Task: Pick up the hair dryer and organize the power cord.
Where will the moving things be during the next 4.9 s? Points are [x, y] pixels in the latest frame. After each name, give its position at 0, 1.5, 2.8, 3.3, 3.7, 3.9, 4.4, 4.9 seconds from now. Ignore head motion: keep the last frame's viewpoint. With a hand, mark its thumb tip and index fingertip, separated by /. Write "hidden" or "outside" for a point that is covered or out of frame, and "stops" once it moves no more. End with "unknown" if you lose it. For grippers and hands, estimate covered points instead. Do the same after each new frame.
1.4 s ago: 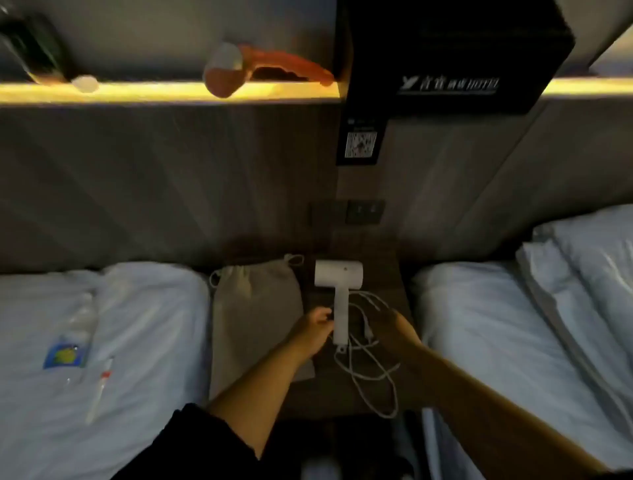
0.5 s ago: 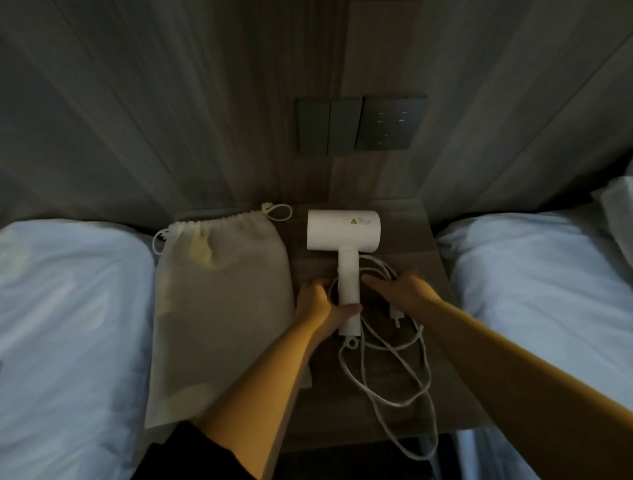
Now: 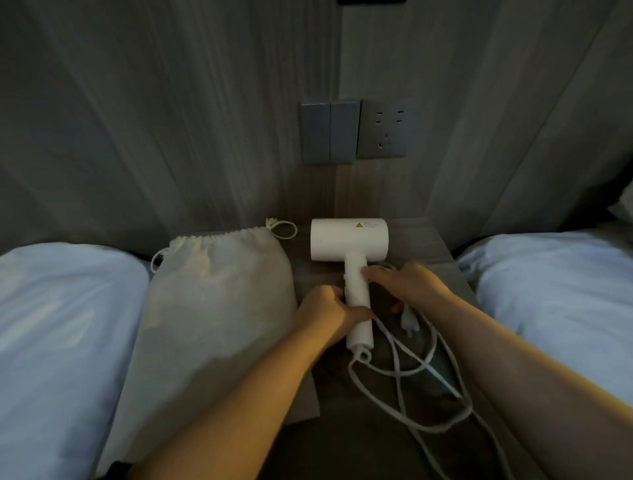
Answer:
white hair dryer with cord: [352, 250] outside outside outside outside outside outside outside
left hand: [372, 305]/[350, 294] outside outside outside outside outside outside outside
right hand: [359, 267]/[386, 278] outside outside outside outside outside outside outside

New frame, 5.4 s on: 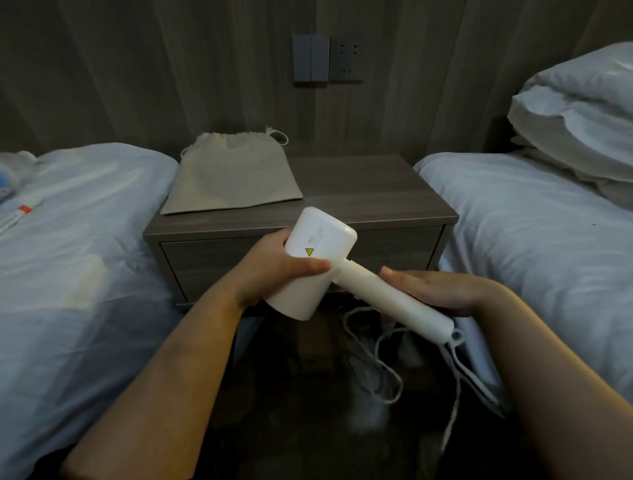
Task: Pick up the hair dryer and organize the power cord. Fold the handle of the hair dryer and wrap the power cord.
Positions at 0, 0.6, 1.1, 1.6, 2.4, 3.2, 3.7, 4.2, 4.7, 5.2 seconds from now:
white hair dryer with cord: [321, 267] [323, 245] [324, 251] [323, 260] [351, 284] [341, 235] [327, 202] [310, 191] [353, 258] [364, 296]
left hand: [332, 264]/[323, 240] [328, 233]/[308, 218] [322, 215]/[296, 197] [289, 208]/[295, 213] [332, 316]/[339, 265] [328, 262]/[336, 249] [325, 216]/[321, 213] [315, 221]/[285, 193] [336, 294]/[340, 242] [332, 326]/[349, 273]
right hand: [379, 268]/[363, 296] [364, 245]/[390, 274] [367, 231]/[393, 265] [356, 231]/[369, 276] [365, 242]/[380, 256] [400, 201]/[394, 184] [360, 261]/[354, 238] [370, 262]/[331, 257] [372, 229]/[400, 231] [388, 258]/[385, 257]

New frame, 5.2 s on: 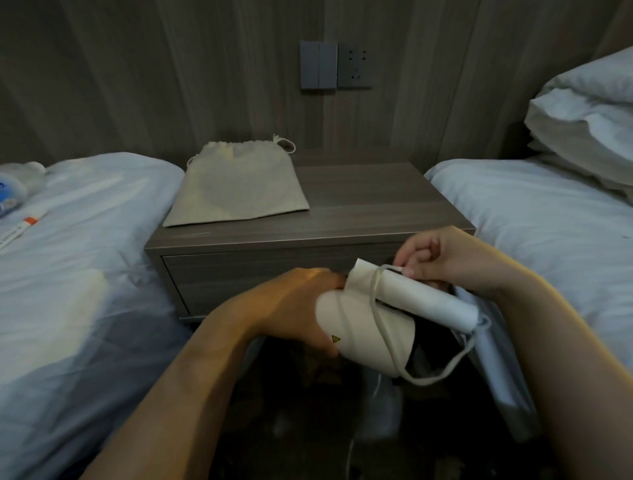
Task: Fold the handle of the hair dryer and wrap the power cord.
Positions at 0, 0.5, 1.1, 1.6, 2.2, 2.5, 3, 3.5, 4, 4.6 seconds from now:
white hair dryer with cord: [374, 317] [374, 310] [387, 323] [397, 333] [396, 306] [364, 260] [335, 236] [336, 238] [362, 291] [383, 319]
left hand: [339, 349]/[357, 291] [349, 342]/[360, 232] [374, 372]/[381, 253] [386, 375]/[397, 264] [390, 346]/[388, 248] [372, 293]/[330, 208] [347, 271]/[300, 194] [342, 277]/[308, 194] [351, 326]/[357, 240] [366, 352]/[391, 275]
right hand: [399, 275]/[397, 275] [395, 262]/[393, 269] [394, 282]/[383, 284] [404, 290]/[406, 303] [407, 263]/[380, 259] [377, 273]/[363, 272] [374, 283]/[372, 301] [389, 284]/[345, 272] [385, 259]/[395, 255] [396, 256]/[409, 257]

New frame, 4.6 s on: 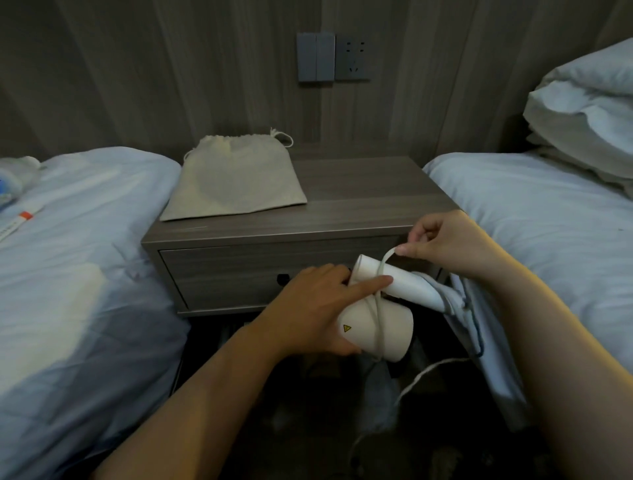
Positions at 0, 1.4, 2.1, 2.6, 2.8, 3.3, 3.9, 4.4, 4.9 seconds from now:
white hair dryer with cord: [380, 312] [337, 237] [336, 236] [337, 236] [332, 233] [328, 229] [348, 283] [366, 295] [374, 306]
left hand: [363, 344]/[388, 268] [336, 243]/[298, 199] [336, 238]/[299, 200] [338, 240]/[298, 198] [342, 246]/[290, 190] [339, 265]/[301, 181] [347, 316]/[347, 232] [359, 333]/[373, 244] [366, 342]/[388, 252]
right hand: [393, 249]/[407, 250] [351, 246]/[342, 263] [350, 247]/[352, 265] [347, 263]/[346, 259] [346, 264]/[358, 284] [369, 282]/[354, 291] [385, 288]/[363, 288] [398, 272]/[432, 259] [399, 246]/[391, 242]

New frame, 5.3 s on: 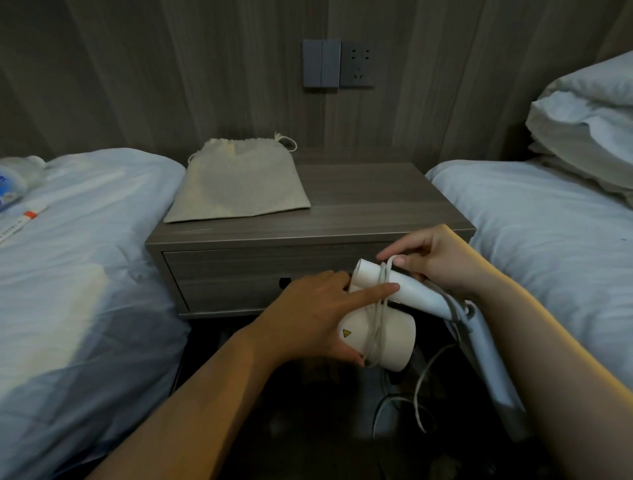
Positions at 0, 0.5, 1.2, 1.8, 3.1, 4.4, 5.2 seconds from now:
white hair dryer with cord: [382, 320] [383, 319] [346, 247] [344, 247] [330, 226] [363, 301] [381, 317]
left hand: [368, 357]/[394, 276] [370, 358]/[386, 275] [345, 257]/[330, 218] [347, 253]/[323, 215] [347, 261]/[303, 189] [350, 340]/[372, 256] [370, 355]/[387, 275]
right hand: [390, 257]/[376, 257] [395, 258]/[399, 263] [386, 250]/[393, 270] [358, 254]/[368, 268] [364, 295]/[377, 306] [406, 257]/[399, 259] [389, 257]/[413, 263]

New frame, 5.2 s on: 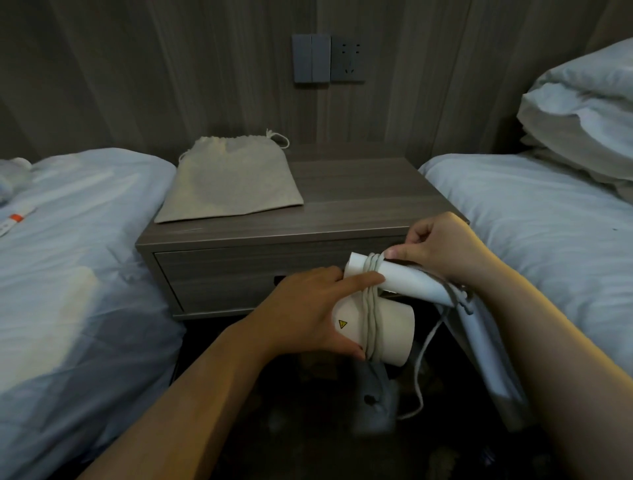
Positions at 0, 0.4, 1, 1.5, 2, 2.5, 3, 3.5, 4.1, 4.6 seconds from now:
white hair dryer with cord: [376, 312] [380, 298] [341, 244] [340, 241] [339, 241] [318, 231] [325, 223] [350, 264] [368, 301] [375, 314]
left hand: [366, 351]/[381, 270] [376, 338]/[383, 249] [340, 251]/[323, 213] [337, 246]/[313, 206] [335, 242]/[314, 206] [324, 230]/[294, 199] [345, 255]/[294, 184] [357, 304]/[344, 217] [360, 339]/[377, 254] [370, 352]/[389, 263]
right hand: [383, 252]/[407, 258] [421, 267]/[401, 251] [381, 220]/[343, 232] [353, 250]/[339, 245] [359, 247]/[357, 266] [361, 265]/[358, 286] [355, 285]/[367, 300] [374, 256]/[403, 256] [397, 245]/[402, 241] [382, 253]/[392, 256]

